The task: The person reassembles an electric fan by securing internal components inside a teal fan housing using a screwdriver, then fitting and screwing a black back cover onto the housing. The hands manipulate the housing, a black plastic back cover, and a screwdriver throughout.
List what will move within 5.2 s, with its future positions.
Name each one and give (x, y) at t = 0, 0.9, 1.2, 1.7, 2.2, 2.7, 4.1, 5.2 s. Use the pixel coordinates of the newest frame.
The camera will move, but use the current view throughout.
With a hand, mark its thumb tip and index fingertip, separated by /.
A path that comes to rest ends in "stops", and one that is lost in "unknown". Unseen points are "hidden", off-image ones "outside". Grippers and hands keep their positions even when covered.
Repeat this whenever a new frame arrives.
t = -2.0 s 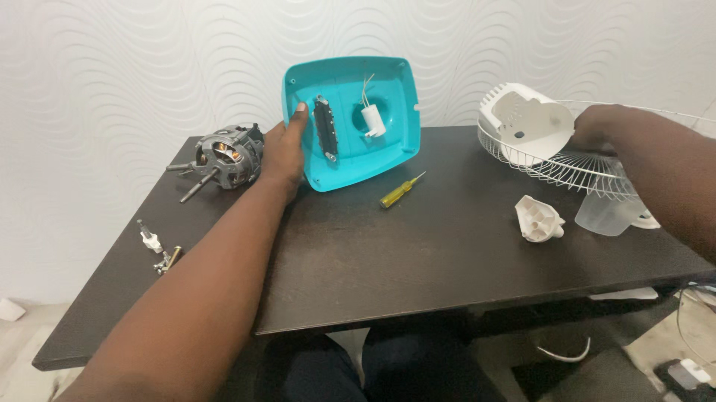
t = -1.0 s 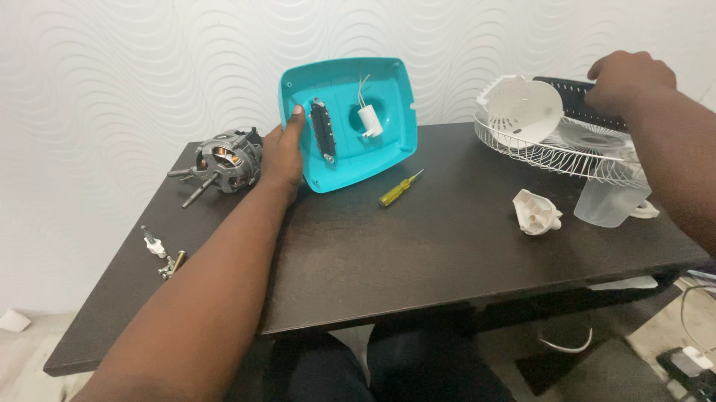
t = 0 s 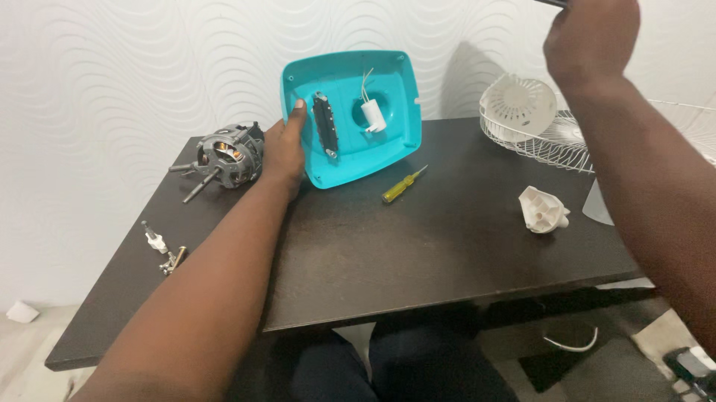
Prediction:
teal fan housing: (351, 118) (340, 144) (340, 147) (325, 168) (285, 107) (291, 73) (285, 72) (285, 72)
black plastic back cover: (553, 2) (370, 70) (370, 78) (357, 97) (362, 110) (351, 121) (356, 117) (359, 116)
left hand: (299, 103)/(315, 119) (285, 103)/(309, 128) (285, 105)/(307, 126) (290, 110)/(307, 125) (314, 123)/(304, 124) (292, 121)/(302, 126) (264, 104)/(299, 118) (313, 120)/(310, 129)
right hand: (572, 8)/(568, 10) (407, 124)/(405, 115) (395, 139)/(394, 135) (381, 166)/(367, 131) (381, 140)/(429, 92) (383, 139)/(420, 100) (427, 104)/(423, 112) (432, 101)/(418, 108)

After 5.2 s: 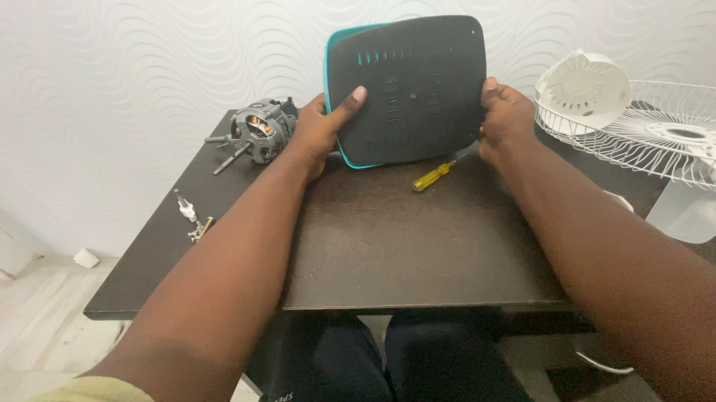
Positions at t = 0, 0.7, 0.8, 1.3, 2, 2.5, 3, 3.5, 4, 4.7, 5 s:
teal fan housing: (335, 40) (336, 39) (334, 39) (333, 40) (331, 96) (354, 117) (381, 94) (374, 114) (341, 96) (337, 73) (336, 81)
black plastic back cover: (407, 92) (405, 94) (404, 93) (403, 94) (418, 91) (421, 68) (454, 49) (426, 42) (416, 43) (426, 71) (421, 67)
left hand: (360, 93)/(355, 103) (357, 90)/(355, 101) (357, 90)/(355, 101) (353, 88)/(353, 97) (320, 68)/(351, 83) (315, 69)/(348, 85) (313, 68)/(340, 84) (323, 73)/(341, 89) (369, 114)/(342, 95) (349, 91)/(340, 95) (351, 102)/(342, 96)
right hand: (490, 78)/(473, 86) (486, 81)/(477, 89) (484, 79)/(476, 89) (478, 71)/(474, 85) (503, 56)/(475, 61) (500, 64)/(464, 69) (490, 74)/(482, 62) (471, 78)/(460, 72) (447, 86)/(439, 85) (464, 83)/(462, 77) (458, 87)/(447, 91)

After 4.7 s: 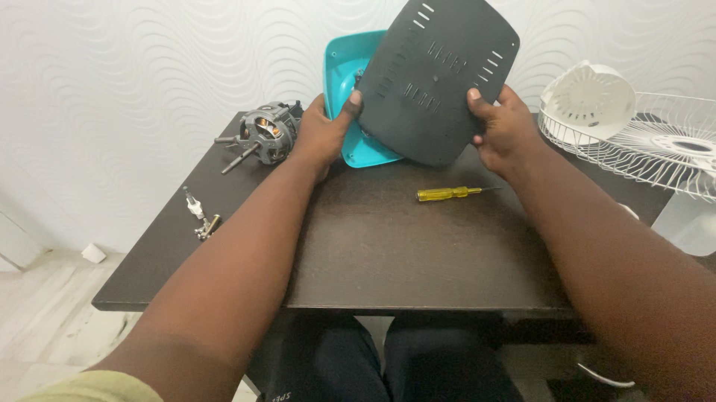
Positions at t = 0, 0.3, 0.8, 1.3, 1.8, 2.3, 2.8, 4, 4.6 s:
teal fan housing: (347, 78) (346, 86) (358, 155) (352, 155) (357, 157) (352, 160) (356, 160) (328, 46) hidden
black plastic back cover: (435, 78) (430, 75) (413, 77) (410, 85) (411, 79) (409, 89) (409, 83) (400, 98) (396, 94)
left hand: (358, 96)/(350, 100) (359, 107)/(351, 101) (357, 105)/(355, 105) (367, 97)/(349, 100) (361, 94)/(353, 99) (359, 93)/(354, 99) (335, 89)/(351, 99) (331, 75)/(352, 113) (317, 73)/(340, 92)
right hand: (472, 91)/(471, 86) (466, 95)/(456, 98) (436, 114)/(428, 116) (431, 125)/(428, 130) (458, 94)/(455, 121) (475, 96)/(479, 108) (477, 100)/(472, 107) (463, 109)/(469, 97) (470, 97)/(450, 103)

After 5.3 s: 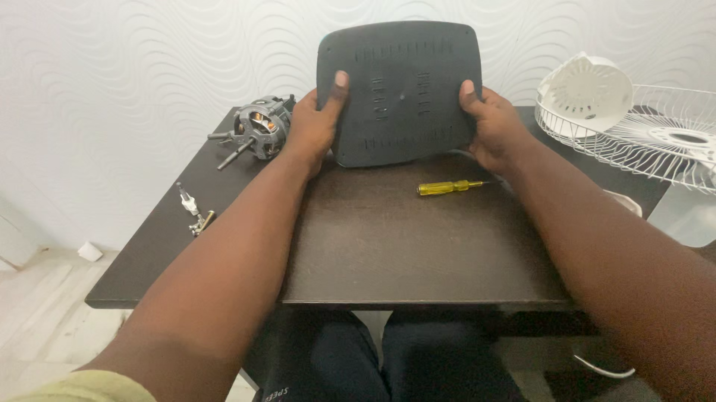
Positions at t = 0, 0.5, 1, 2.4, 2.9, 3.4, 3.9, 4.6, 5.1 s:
left hand: (341, 76)/(347, 95) (348, 79)/(350, 92) (343, 79)/(358, 99) (342, 81)/(357, 98) (342, 83)/(350, 98) (338, 86)/(345, 99) (340, 141)/(321, 141) (246, 230)/(208, 224) (215, 233)/(191, 231)

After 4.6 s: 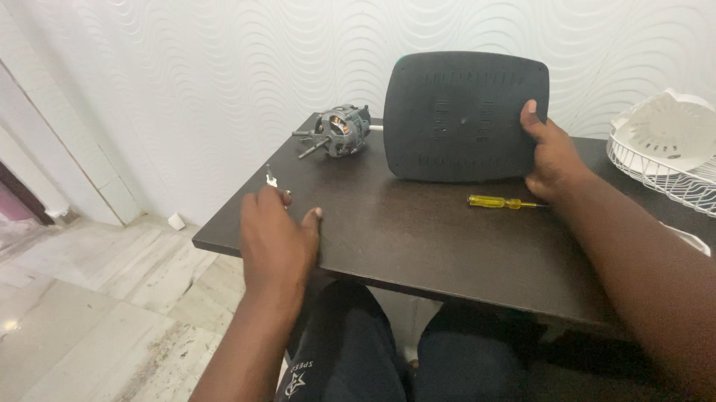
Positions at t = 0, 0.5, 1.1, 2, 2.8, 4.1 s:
teal fan housing: hidden hidden hidden hidden (407, 66) (421, 60)
black plastic back cover: (464, 117) (463, 117) (462, 120) (460, 104) (460, 115) (481, 119)
left hand: (316, 214)/(286, 203) (289, 212)/(271, 208) (282, 211)/(275, 211) (522, 129)/(526, 124) (516, 141)/(524, 144) (461, 92)/(453, 85)
right hand: (529, 99)/(515, 119) (530, 100)/(514, 120) (530, 103)/(505, 118) (542, 95)/(509, 110) (550, 104)/(514, 119) (531, 111)/(566, 76)

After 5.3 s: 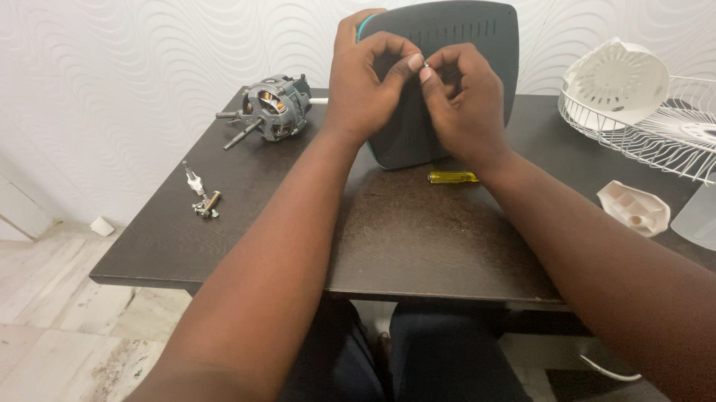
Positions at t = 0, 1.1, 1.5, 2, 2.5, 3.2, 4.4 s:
teal fan housing: (365, 25) (346, 45) (330, 40) stops
black plastic back cover: (443, 85) (419, 72) (406, 70) stops
yellow screwdriver: (456, 178) (456, 178) (456, 178) (456, 178) (456, 178) (456, 178) (456, 121)
small metal screw: (425, 65) (472, 88) (464, 105) (462, 112) (462, 112) hidden hidden
left hand: (416, 60)/(410, 56) (376, 51)/(364, 66) (360, 41)/(348, 59) (360, 40)/(358, 59) (360, 40)/(357, 58) stops
right hand: (425, 74)/(432, 69) (477, 89)/(475, 95) (469, 108)/(474, 113) (468, 116)/(475, 116) (464, 113)/(474, 112) (462, 110)/(474, 111) (455, 129)/(461, 131)

